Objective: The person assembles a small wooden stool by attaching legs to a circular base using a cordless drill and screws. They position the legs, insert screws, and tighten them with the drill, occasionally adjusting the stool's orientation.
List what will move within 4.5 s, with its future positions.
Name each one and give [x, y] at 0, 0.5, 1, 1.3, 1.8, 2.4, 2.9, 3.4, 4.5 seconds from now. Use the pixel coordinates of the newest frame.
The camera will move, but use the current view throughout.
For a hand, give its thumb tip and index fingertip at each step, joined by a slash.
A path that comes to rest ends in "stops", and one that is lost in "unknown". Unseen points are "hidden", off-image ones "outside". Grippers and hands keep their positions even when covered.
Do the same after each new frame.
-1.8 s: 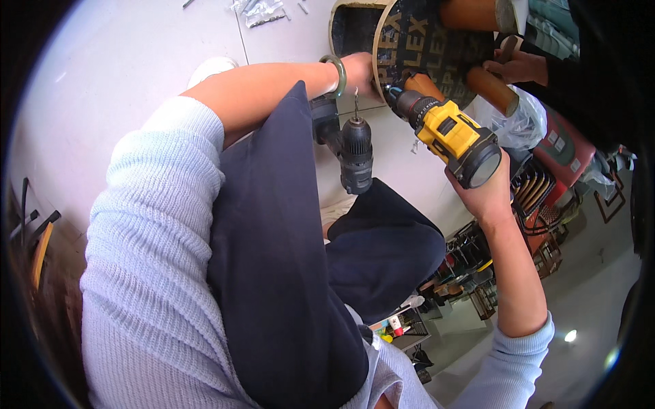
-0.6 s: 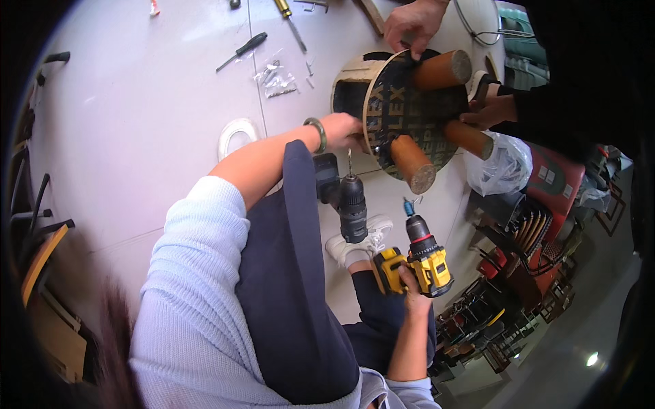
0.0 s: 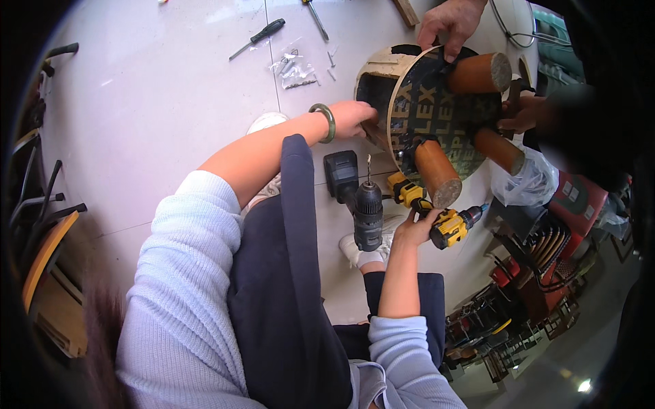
yellow cordless drill: [434, 217] [420, 212] stops
black cordless drill: [364, 210] [364, 210] [364, 210] [364, 210] [364, 210] [367, 211] [367, 210] [375, 202] [366, 211]
round wooden stool: [432, 112] [431, 114] [432, 114] [438, 112] [439, 117] [428, 119] [423, 119] [425, 124] [483, 152]
left hand: [364, 137]/[375, 121] [381, 157]/[397, 148] [388, 154]/[405, 142] [392, 144]/[405, 132] [407, 109]/[421, 81] [379, 124]/[384, 96] [387, 116]/[399, 104] [392, 129]/[402, 122] [462, 181]/[472, 181]
right hand: [440, 209]/[443, 209] [389, 236]/[401, 231] [426, 170]/[449, 154] [440, 186]/[458, 169] [443, 189]/[462, 171] [350, 244]/[384, 218] [350, 229]/[380, 210] [354, 227]/[382, 212] [465, 216]/[469, 212]

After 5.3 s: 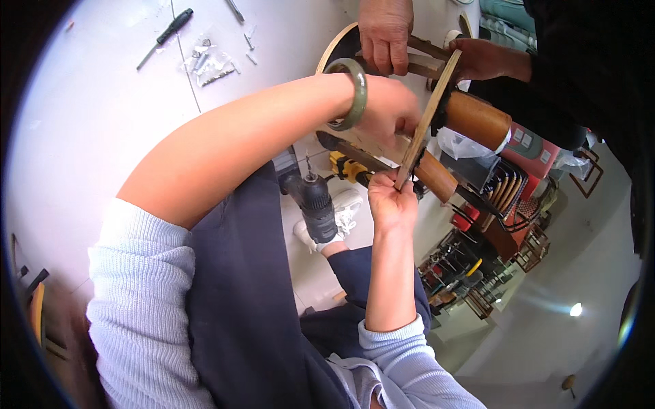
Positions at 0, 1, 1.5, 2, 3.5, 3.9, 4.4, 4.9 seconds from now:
black cordless drill: [315, 204] [315, 204] [315, 201] [335, 188] [429, 140] [433, 129] [434, 133] [437, 134]
round wooden stool: [425, 115] [372, 78] [376, 84] [376, 84] [374, 80] stops
left hand: [387, 142]/[401, 134] [274, 102]/[267, 106] [281, 188]/[289, 171] [245, 98]/[251, 100] [319, 85]/[334, 61] stops
right hand: [410, 178]/[405, 168] [371, 127]/[367, 110] [285, 205]/[300, 182] [311, 200]/[321, 186] [415, 169]/[418, 145] [419, 166]/[417, 135] [421, 168]/[422, 132] [423, 169]/[424, 135]

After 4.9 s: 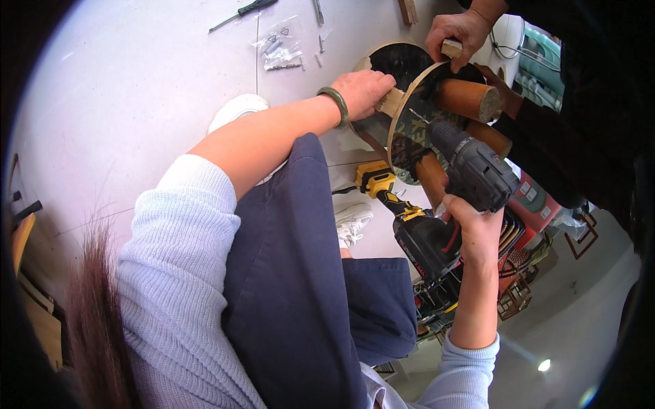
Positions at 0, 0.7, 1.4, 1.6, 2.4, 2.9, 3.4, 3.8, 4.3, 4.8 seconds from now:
right hand: [450, 198]/[456, 171] [451, 193]/[458, 167] [452, 196]/[459, 167] [453, 196]/[458, 168] [454, 191]/[455, 171] [451, 189]/[453, 170] [447, 191]/[449, 169] [446, 190]/[448, 168] [445, 188]/[446, 168] [442, 183]/[443, 169]

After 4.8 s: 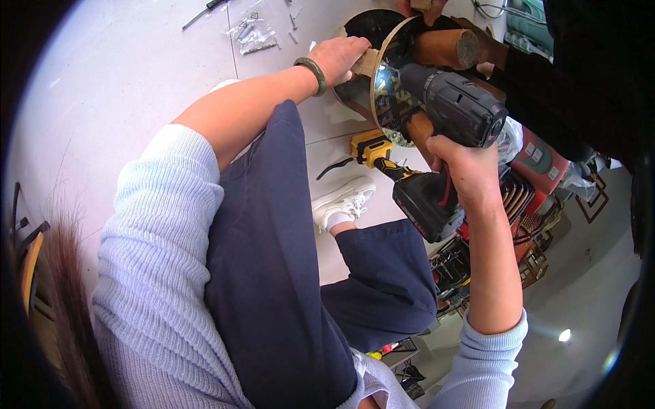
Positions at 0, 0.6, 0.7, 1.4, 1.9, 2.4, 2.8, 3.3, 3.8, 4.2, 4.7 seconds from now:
black cordless drill: [457, 107] [451, 107] [452, 109] [453, 107] [449, 113] [453, 108] [451, 108] [448, 107] [446, 106] [445, 105] [443, 111]
right hand: [432, 136]/[432, 122] [428, 138]/[428, 122] [428, 141]/[429, 124] [426, 133]/[425, 121] [425, 138]/[424, 120] [427, 138]/[425, 120] [425, 138]/[424, 122] [423, 136]/[422, 120] [421, 136]/[420, 116] [421, 135]/[419, 122] [412, 128]/[427, 110]

